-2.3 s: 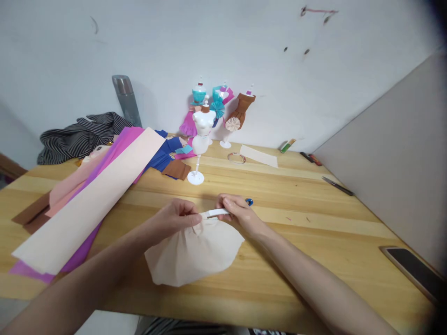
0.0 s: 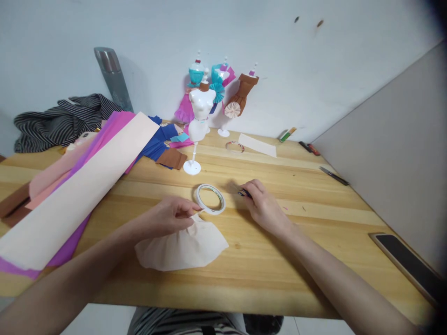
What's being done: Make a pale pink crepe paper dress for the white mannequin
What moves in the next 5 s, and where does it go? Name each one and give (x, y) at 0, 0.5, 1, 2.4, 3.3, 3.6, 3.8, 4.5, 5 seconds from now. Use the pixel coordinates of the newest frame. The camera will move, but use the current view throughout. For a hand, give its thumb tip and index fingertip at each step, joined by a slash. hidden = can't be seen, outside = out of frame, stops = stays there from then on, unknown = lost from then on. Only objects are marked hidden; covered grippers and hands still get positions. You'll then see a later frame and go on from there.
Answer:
gathered pale pink crepe paper skirt: (184, 247) (189, 246) (190, 247) (197, 253) (177, 254) (180, 245) (194, 240) (191, 227) (176, 236)
roll of white tape: (210, 199) (214, 197) (214, 198) (216, 201) (215, 190) stops
blue thread snips: (244, 194) (219, 221) hidden (218, 219) (221, 225) (226, 227) (228, 226) stops
left hand: (190, 222)/(183, 227) (197, 223)/(193, 229) (197, 225)/(195, 229) (203, 228)/(199, 234) (184, 226)/(182, 233) (190, 222)/(190, 228) (194, 218)/(194, 221) (194, 206)/(195, 213) (186, 210)/(196, 212)
right hand: (245, 197)/(236, 193) (217, 213)/(223, 233) unknown

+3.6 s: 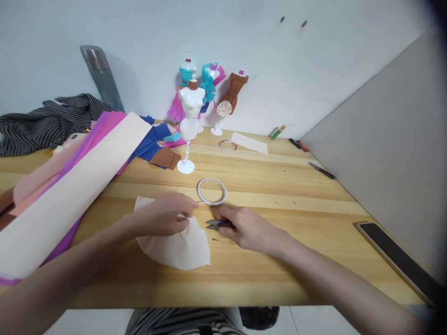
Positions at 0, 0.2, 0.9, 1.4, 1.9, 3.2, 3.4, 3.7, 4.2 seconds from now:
gathered pale pink crepe paper skirt: (175, 244) (189, 238) (185, 225) (171, 235) (182, 212) (166, 181) (157, 181) (147, 191) (141, 190)
white mini mannequin: (190, 127) (190, 127) (190, 127) (190, 127) (190, 127) (190, 127) (190, 127) (190, 130) (201, 141)
left hand: (184, 220)/(185, 226) (188, 216)/(188, 220) (188, 204)/(189, 212) (180, 209)/(190, 211) (171, 209)/(186, 186) (160, 196)/(159, 207) (148, 196)/(148, 205) (139, 204)/(142, 213) (138, 207)/(149, 204)
right hand: (223, 228)/(218, 226) (223, 218)/(218, 216) (200, 202)/(200, 210) (199, 199)/(203, 208) (197, 205)/(198, 216) (196, 192)/(183, 179) (190, 182)/(182, 178) (185, 163)/(185, 158) (191, 169)/(190, 173)

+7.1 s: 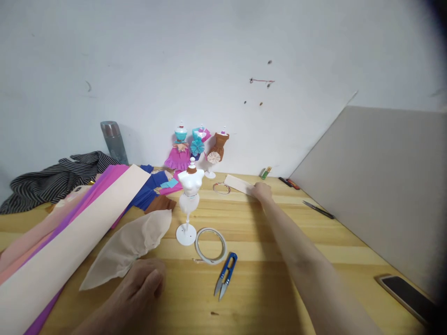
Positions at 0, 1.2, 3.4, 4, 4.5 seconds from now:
white mini mannequin: (189, 201) (191, 196) (190, 180) stops
long folded pale pink crepe paper sheet: (70, 251) (69, 250) (10, 295) outside outside
short pale pink crepe paper strip: (242, 185) (245, 196) stops
left hand: (161, 271)/(153, 301) (91, 230)/(86, 228) (15, 286)/(23, 297) outside (93, 294)/(99, 275)
right hand: (251, 188)/(255, 185) (181, 215)/(184, 223) (145, 225)/(142, 225) (166, 230)/(166, 231) (167, 239)/(172, 237)

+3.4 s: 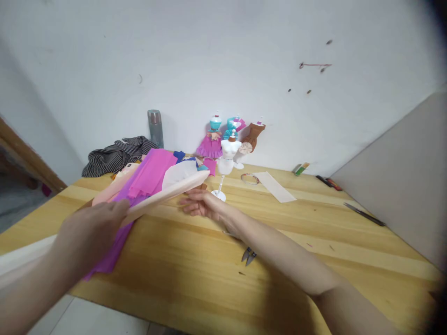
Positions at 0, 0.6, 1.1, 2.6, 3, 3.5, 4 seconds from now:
long folded pale pink crepe paper sheet: (115, 220) (126, 255) (143, 263) (208, 235) (206, 241) (203, 248) (201, 257)
left hand: (115, 216)/(119, 224) (129, 258)/(138, 262) (153, 236)/(153, 227) (196, 223)/(196, 219) (193, 228)/(191, 233) (187, 239)/(189, 247) (188, 278)/(203, 267)
right hand: (186, 196)/(183, 196) (201, 204)/(201, 204) (206, 209)/(208, 209) (277, 229)/(277, 230) (279, 233)/(270, 220) (276, 246)/(267, 234) (274, 242)/(270, 238)

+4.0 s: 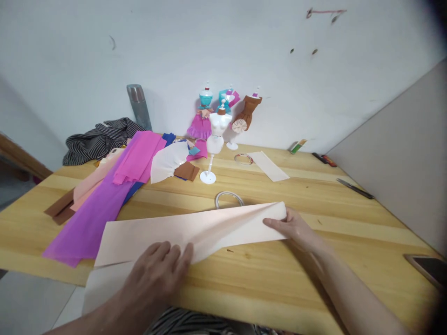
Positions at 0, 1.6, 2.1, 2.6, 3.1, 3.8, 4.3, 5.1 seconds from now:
roll of white tape: (229, 202) (229, 202) (229, 202) (229, 202) (229, 202) (241, 205) (246, 203) (246, 203)
white mini mannequin: (215, 143) (215, 143) (214, 142) (257, 147) stops
long folded pale pink crepe paper sheet: (185, 240) hidden (126, 226) (131, 212) (141, 210) (140, 213) (140, 210) (141, 209)
right hand: (263, 220)/(259, 217) (263, 198)/(253, 187) (205, 167)/(206, 170) (238, 170)/(239, 176) (241, 179)/(243, 183) (239, 203)/(236, 205) (218, 208)/(219, 211) (220, 212)/(219, 216)

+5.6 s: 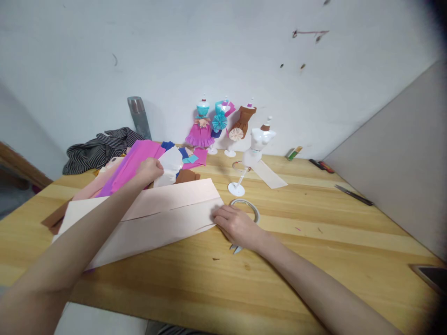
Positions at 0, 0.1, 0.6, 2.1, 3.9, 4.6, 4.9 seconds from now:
gathered pale pink crepe paper skirt: (169, 166) (165, 167) (207, 152) (211, 168) stops
long folded pale pink crepe paper sheet: (140, 221) (140, 221) (142, 219) (132, 240) (148, 216) (141, 219) (140, 220)
left hand: (160, 172)/(161, 172) (159, 166)/(161, 166) (192, 151)/(193, 153) (165, 187)/(164, 192) unknown
right hand: (218, 221)/(216, 226) (218, 221)/(216, 226) (218, 222)/(216, 225) (231, 256)/(226, 265) (224, 217)/(217, 197) (200, 253)/(191, 235) (198, 252)/(191, 244)

